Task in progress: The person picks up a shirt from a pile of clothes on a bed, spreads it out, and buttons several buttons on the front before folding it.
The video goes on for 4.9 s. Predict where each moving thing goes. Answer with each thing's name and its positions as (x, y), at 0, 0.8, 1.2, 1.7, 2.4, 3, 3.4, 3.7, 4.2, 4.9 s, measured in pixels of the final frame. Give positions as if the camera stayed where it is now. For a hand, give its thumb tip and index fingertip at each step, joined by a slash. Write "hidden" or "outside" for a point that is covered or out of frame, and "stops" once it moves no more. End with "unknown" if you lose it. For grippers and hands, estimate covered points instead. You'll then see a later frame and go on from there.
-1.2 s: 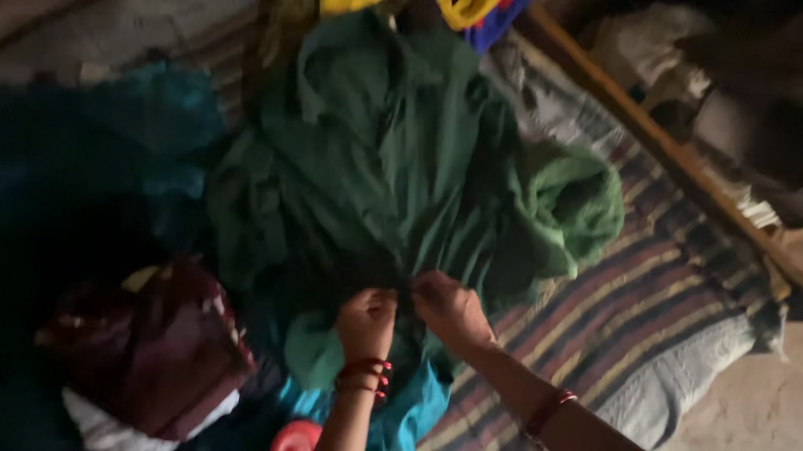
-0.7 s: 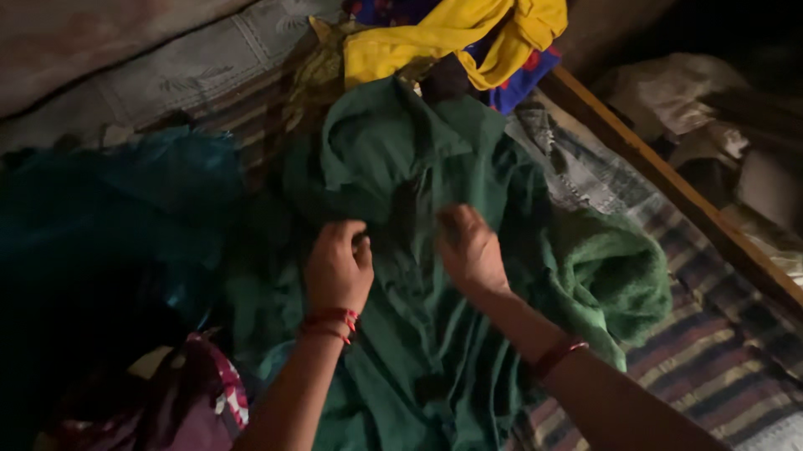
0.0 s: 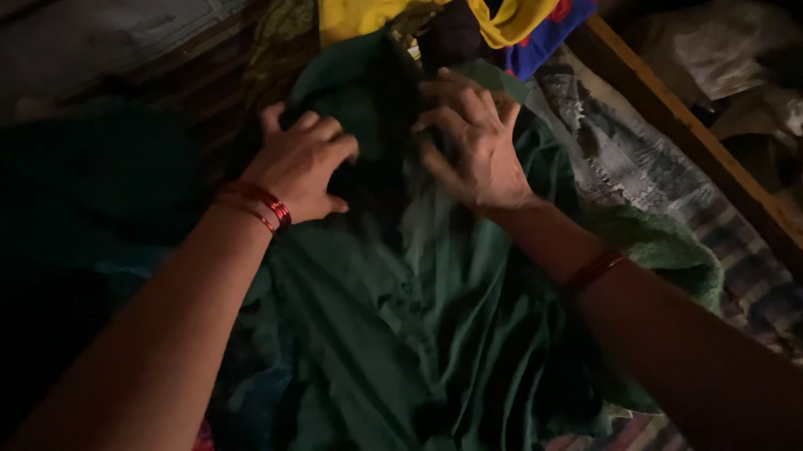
dark green button-up shirt: (404, 269) (413, 274) (414, 268) (411, 269) (379, 382) hidden hidden hidden hidden hidden
left hand: (338, 193)/(344, 170) (364, 175)/(360, 161) (341, 121)/(292, 56) (265, 126)/(245, 120) (117, 181)/(120, 190) unknown
right hand: (427, 149)/(423, 127) (387, 162)/(382, 144) (430, 93)/(432, 51) (480, 64)/(491, 53) (529, 163)/(539, 137) unknown

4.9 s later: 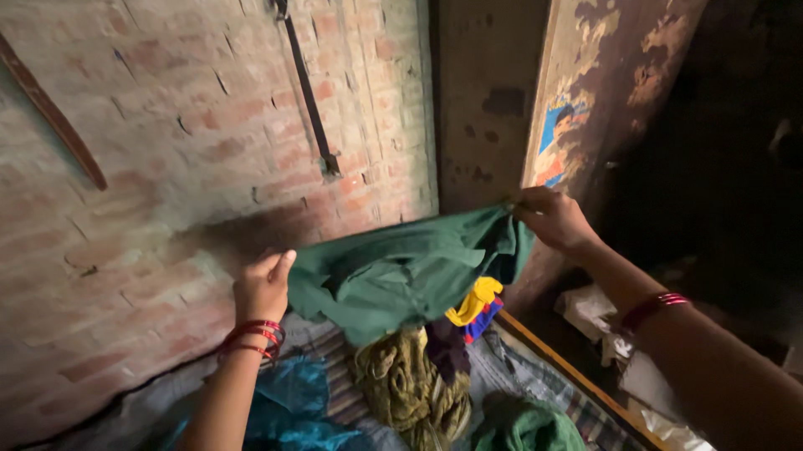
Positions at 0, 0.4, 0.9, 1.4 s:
dark green button-up shirt: (401, 276) (421, 334) (419, 432) outside
left hand: (291, 253)/(286, 262) (321, 366)/(317, 370) outside outside
right hand: (515, 212)/(513, 199) (519, 338)/(516, 330) outside outside

